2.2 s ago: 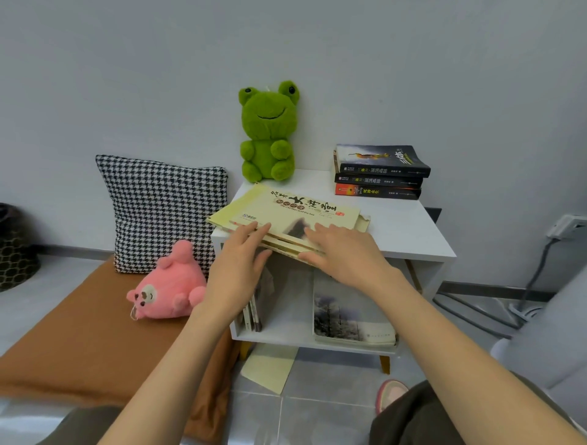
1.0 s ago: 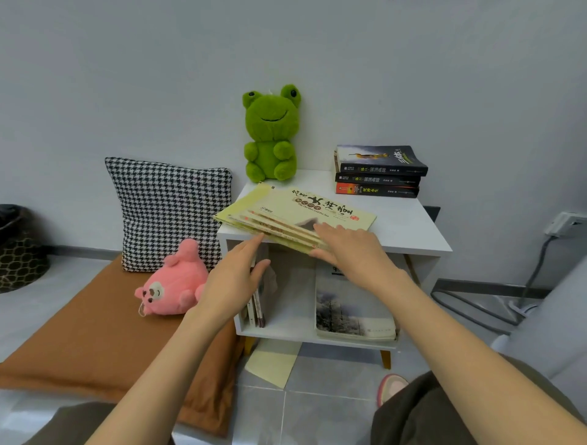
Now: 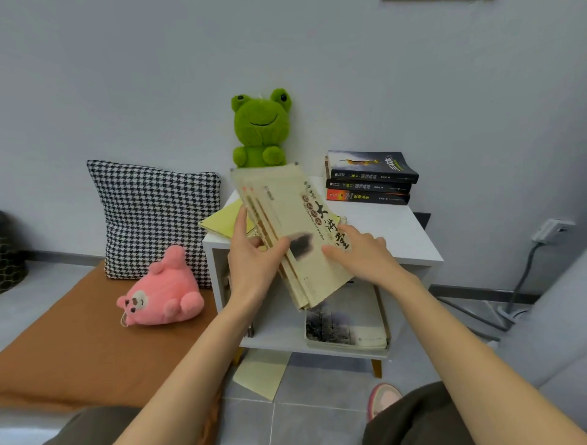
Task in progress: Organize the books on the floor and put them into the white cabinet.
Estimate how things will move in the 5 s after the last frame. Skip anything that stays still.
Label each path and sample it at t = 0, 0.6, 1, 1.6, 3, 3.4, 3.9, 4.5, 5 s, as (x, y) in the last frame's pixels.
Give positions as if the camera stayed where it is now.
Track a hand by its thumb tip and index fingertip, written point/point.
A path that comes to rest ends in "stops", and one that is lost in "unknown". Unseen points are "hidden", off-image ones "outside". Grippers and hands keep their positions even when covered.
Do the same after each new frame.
stack of cream paperback books: (292, 234) (313, 152) (282, 170) (287, 172) (161, 302) (183, 359) (246, 337) (278, 297) (258, 285)
left hand: (296, 234)/(255, 199) (283, 177)/(252, 131) (259, 199)/(234, 159) (261, 219)/(243, 168) (129, 325)/(137, 271) (160, 355)/(181, 311) (236, 340)/(242, 317) (266, 303)/(260, 303) (255, 296)/(250, 299)
right hand: (325, 244)/(337, 225) (332, 173)/(359, 141) (301, 188)/(336, 146) (301, 191)/(321, 166) (227, 273)/(236, 211) (232, 329)/(231, 308) (271, 322)/(268, 315) (302, 312)/(307, 292) (266, 343)/(270, 319)

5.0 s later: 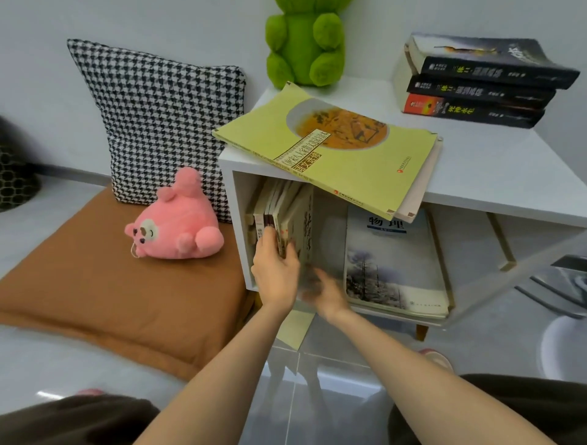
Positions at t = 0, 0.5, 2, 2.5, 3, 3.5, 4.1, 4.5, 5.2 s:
stack of cream paperback books: (296, 229) (283, 224) (303, 275) stops
stack of yellow-green textbooks: (327, 151) (327, 151) (327, 151) (327, 151) (327, 151) (331, 137) (332, 153) (327, 172) (358, 39)
left hand: (289, 242)/(282, 246) (293, 240)/(280, 247) (254, 257)/(257, 244) (243, 203)/(251, 174) (272, 179)/(280, 131) (289, 179)/(294, 134) (281, 164)/(290, 171) (309, 182)/(294, 159) (294, 52)/outside
right hand: (298, 296)/(303, 268) (278, 279)/(290, 250) (311, 270)/(305, 237) (325, 258)/(300, 219) (352, 186)/(349, 165) (365, 175)/(356, 152) (352, 216)/(351, 191) (389, 159)/(390, 141) (434, 71)/outside

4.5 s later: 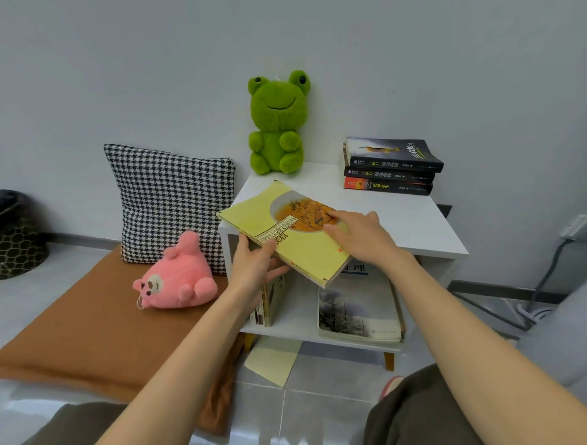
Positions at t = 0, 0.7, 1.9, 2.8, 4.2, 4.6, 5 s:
stack of yellow-green textbooks: (293, 231) (302, 156) (286, 199) (284, 326) (281, 274) (280, 273) (276, 278)
left hand: (276, 240)/(267, 226) (261, 177)/(245, 128) (243, 205)/(229, 160) (262, 296)/(263, 280) (275, 267)/(270, 251) (275, 263)/(273, 243) (267, 262)/(269, 253)
right hand: (325, 223)/(329, 211) (336, 180)/(358, 136) (329, 200)/(336, 173) (310, 307)/(312, 295) (276, 313)/(277, 305) (271, 312)/(275, 306) (277, 313)/(277, 291)

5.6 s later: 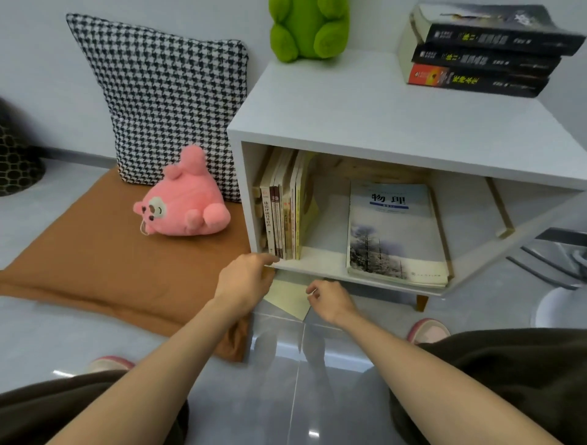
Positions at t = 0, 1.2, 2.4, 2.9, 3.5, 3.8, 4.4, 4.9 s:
thin pale yellow booklet: (289, 295) (291, 289) (313, 272) (299, 274) (306, 257) (304, 243) (328, 223) (344, 232)
left hand: (271, 269)/(279, 256) (256, 308)/(266, 292) (277, 241)/(290, 231) (271, 219)/(280, 210) (259, 225)/(264, 208) (267, 222)/(265, 212) (278, 214)/(292, 174) (281, 215)/(304, 173)
right hand: (310, 295)/(306, 291) (314, 313)/(303, 306) (358, 243)/(355, 226) (350, 215)/(334, 224) (329, 288)/(309, 232) (321, 283)/(309, 229) (347, 231)/(344, 207) (355, 242)/(350, 231)

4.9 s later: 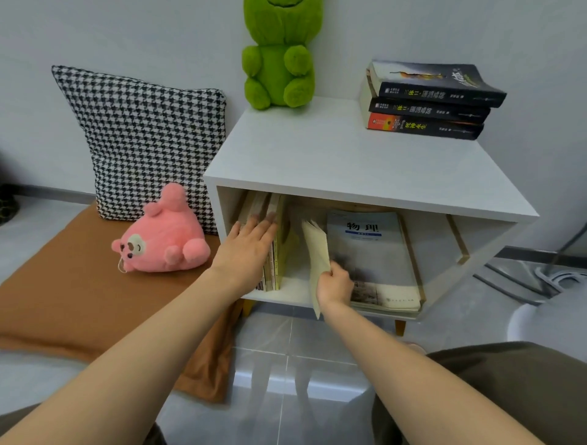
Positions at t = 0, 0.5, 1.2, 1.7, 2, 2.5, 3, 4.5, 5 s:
thin pale yellow booklet: (316, 264) (289, 250) (283, 244) (284, 244) (284, 244) hidden hidden hidden hidden
left hand: (257, 250)/(278, 211) (259, 246)/(279, 208) (237, 250)/(273, 217) (250, 238)/(277, 211) (244, 241)/(263, 207) (109, 259)/(126, 199) outside outside outside
right hand: (330, 272)/(326, 262) (294, 280)/(290, 275) (272, 271)/(279, 252) (287, 278)/(287, 252) (287, 276)/(275, 248) (188, 245)/(147, 198) outside outside outside

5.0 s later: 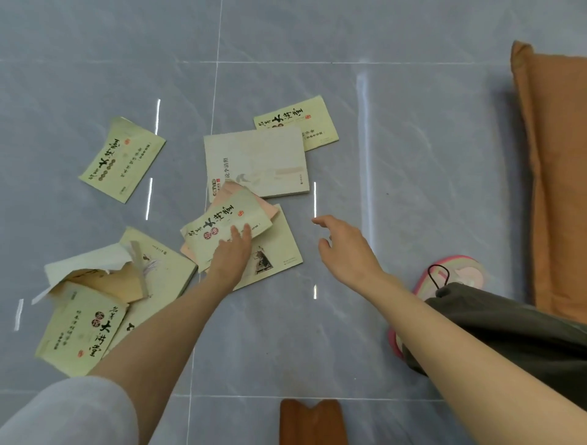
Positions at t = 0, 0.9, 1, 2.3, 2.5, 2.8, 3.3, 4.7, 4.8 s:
pile of green and pink booklets: (238, 237) (259, 252) (260, 251) (368, 225) (368, 223) (364, 223) (360, 224) (390, 263) (390, 263)
white paperback book: (257, 162) (257, 162) (257, 162) (279, 160) (278, 159) (274, 160) (317, 158) (343, 232) (343, 232)
left hand: (230, 258)/(244, 220) (267, 287)/(273, 247) (266, 278)/(274, 245) (287, 203)/(278, 163) (293, 196)/(276, 160) (280, 189)/(274, 159) (305, 190)/(307, 156) (185, 303)/(172, 266) (170, 319)/(146, 276)
right hand: (326, 235)/(316, 213) (343, 259)/(332, 239) (348, 262)/(338, 240) (378, 203)/(372, 181) (368, 198)/(364, 176) (365, 198)/(361, 176) (394, 207)/(391, 181) (281, 252)/(267, 225) (258, 265)/(242, 237)

